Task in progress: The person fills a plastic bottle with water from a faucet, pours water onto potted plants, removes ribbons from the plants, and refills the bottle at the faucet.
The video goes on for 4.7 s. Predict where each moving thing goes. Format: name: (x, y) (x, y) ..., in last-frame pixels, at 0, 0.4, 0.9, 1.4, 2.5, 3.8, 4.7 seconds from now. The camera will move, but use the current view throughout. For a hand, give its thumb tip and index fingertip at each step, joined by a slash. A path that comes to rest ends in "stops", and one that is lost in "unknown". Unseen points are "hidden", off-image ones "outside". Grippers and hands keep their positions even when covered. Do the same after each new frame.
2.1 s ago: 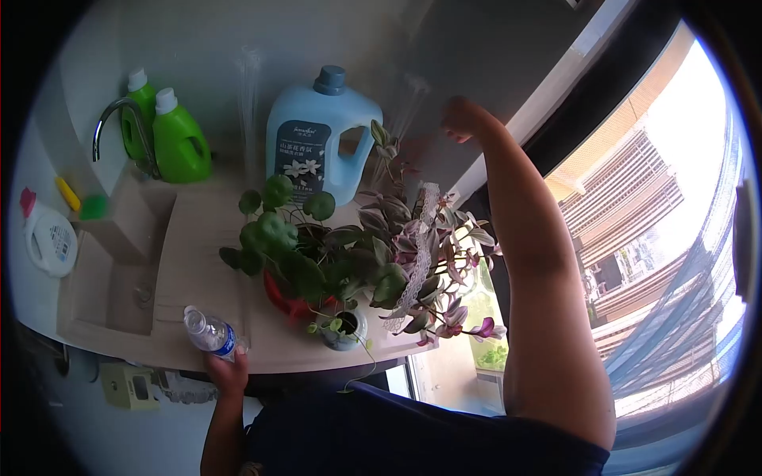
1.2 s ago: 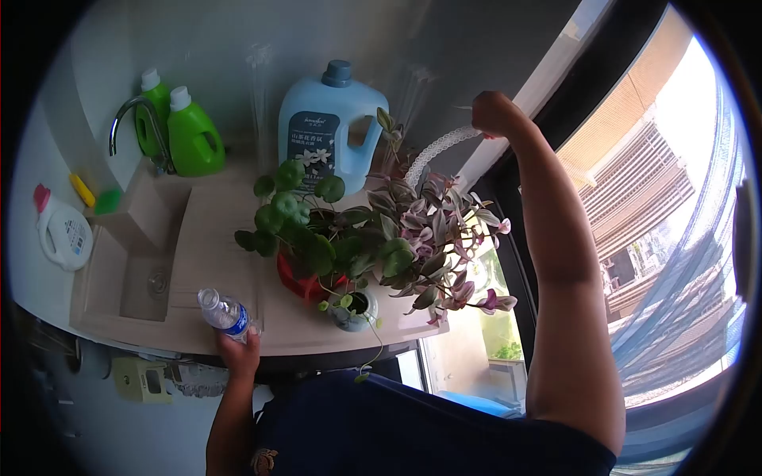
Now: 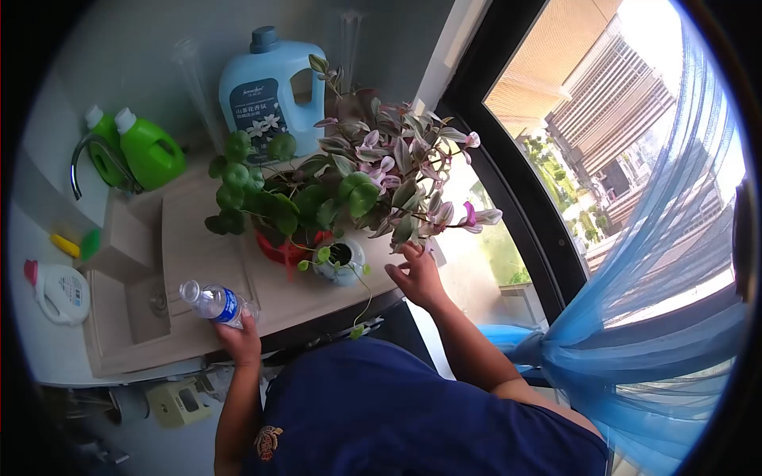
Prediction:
clear plastic water bottle with blue label: (221, 305) (221, 304) (223, 300) (221, 305) (345, 228) (412, 229) (413, 225)
purple-leaved plant in white pot: (393, 173) (393, 170) (393, 164) (399, 168) (410, 140) stops
left hand: (244, 311)/(216, 297) (247, 310)/(218, 299) (244, 310)/(220, 303) (247, 310)/(216, 298) (393, 281)/(364, 226) (412, 215)/(426, 232) (405, 205)/(429, 223)
right hand: (390, 269)/(394, 250) (376, 230)/(382, 213) (393, 201)/(397, 183) (383, 204)/(392, 182) (395, 167)/(405, 144) (395, 175)/(401, 156) (403, 177)/(402, 163)

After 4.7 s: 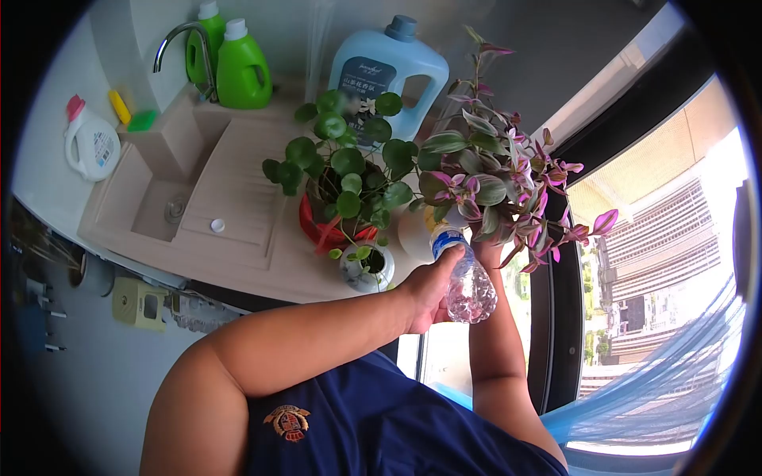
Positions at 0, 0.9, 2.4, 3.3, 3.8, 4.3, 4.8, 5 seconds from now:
clear plastic water bottle with blue label: (460, 268) (459, 265) (463, 275) (201, 259) (214, 263) (205, 278) (177, 305) (153, 310)
purple-leaved plant in white pot: (491, 184) (491, 183) (487, 182) (461, 209) (465, 201) (464, 156) (465, 167) (465, 167)
left hand: (462, 246)/(474, 274) (459, 240)/(480, 268) (455, 247)/(473, 282) (198, 301)/(226, 269) (208, 297)/(240, 277) (201, 306)/(226, 291) (178, 330)/(203, 311) (151, 335)/(176, 314)
right hand: (466, 219)/(472, 207) (465, 222)/(470, 207) (465, 221)/(470, 206) (429, 240)/(442, 224) (416, 246)/(441, 237) (425, 198)/(445, 194) (476, 233)/(472, 220) (484, 266)/(477, 251)

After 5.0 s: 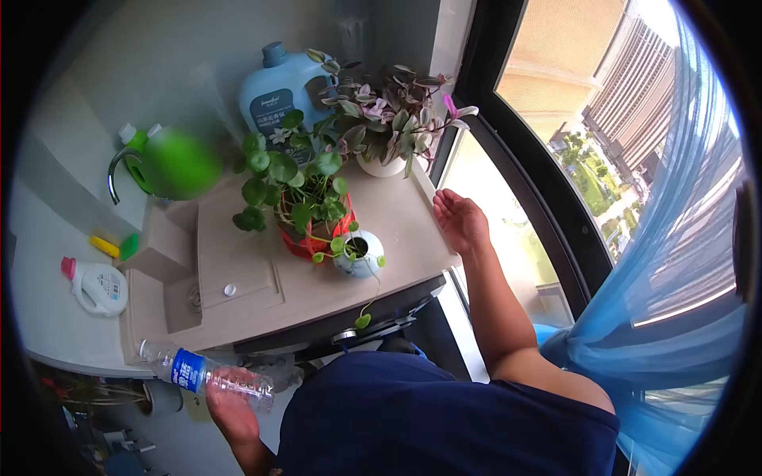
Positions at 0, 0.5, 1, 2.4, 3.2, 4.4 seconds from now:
clear plastic water bottle with blue label: (202, 374) (173, 447) outside (205, 449) (204, 450) (196, 460)
left hand: (208, 392)/(222, 369) (184, 460)/(190, 442) outside (212, 458)/(221, 448) (211, 461)/(220, 449) (206, 469)/(211, 457)
right hand: (457, 200)/(445, 191) (385, 306)/(358, 308) (213, 327)/(213, 332) (336, 366)/(341, 368) (350, 355)/(354, 356) (373, 356)/(377, 342)

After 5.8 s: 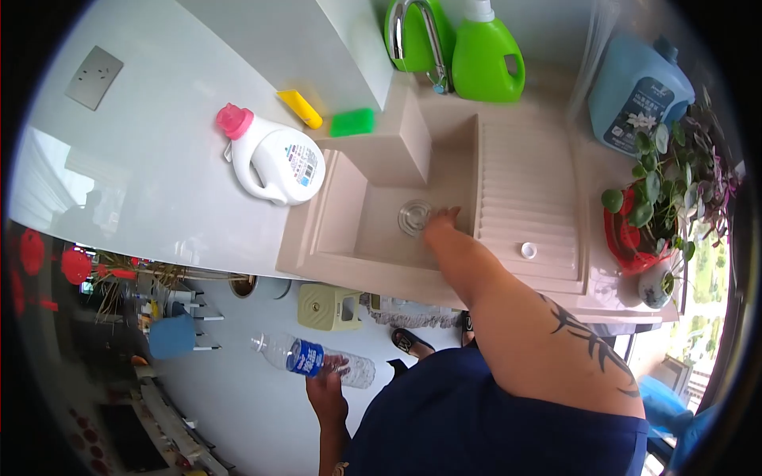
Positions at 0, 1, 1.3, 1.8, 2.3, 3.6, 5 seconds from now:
clear plastic water bottle with blue label: (316, 359) (348, 202) (401, 119) (405, 117) (406, 112) stops
left hand: (335, 375)/(327, 358) (358, 239)/(349, 228) (411, 147)/(396, 143) (417, 139)/(402, 136) (420, 133)/(405, 131) stops
right hand: (434, 244)/(432, 226) (437, 109)/(441, 85) (430, 100)/(433, 72) (430, 102)/(429, 72) (432, 105)/(425, 74) unknown

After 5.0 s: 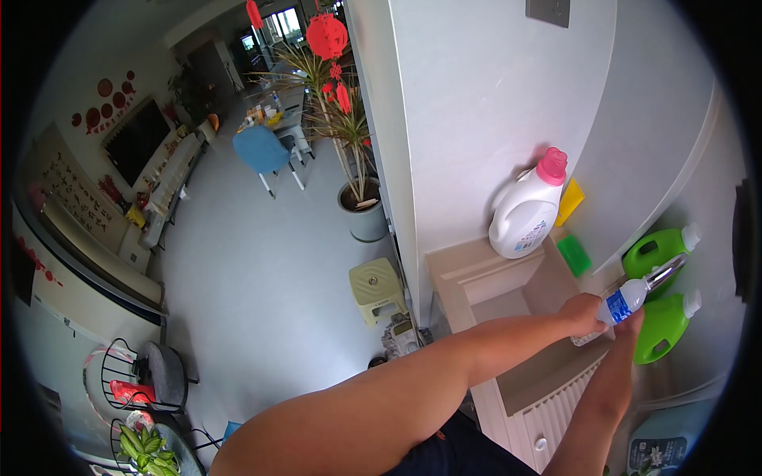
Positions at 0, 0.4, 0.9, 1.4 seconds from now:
clear plastic water bottle with blue label: (612, 309) (604, 313) (580, 329) (588, 406)
left hand: (603, 329)/(593, 312) (594, 332)/(586, 316) (560, 350)/(561, 332) (545, 419)/(566, 393)
right hand: (635, 295)/(628, 286) (637, 307)/(634, 299) (557, 366)/(584, 340) (558, 417)/(593, 418)

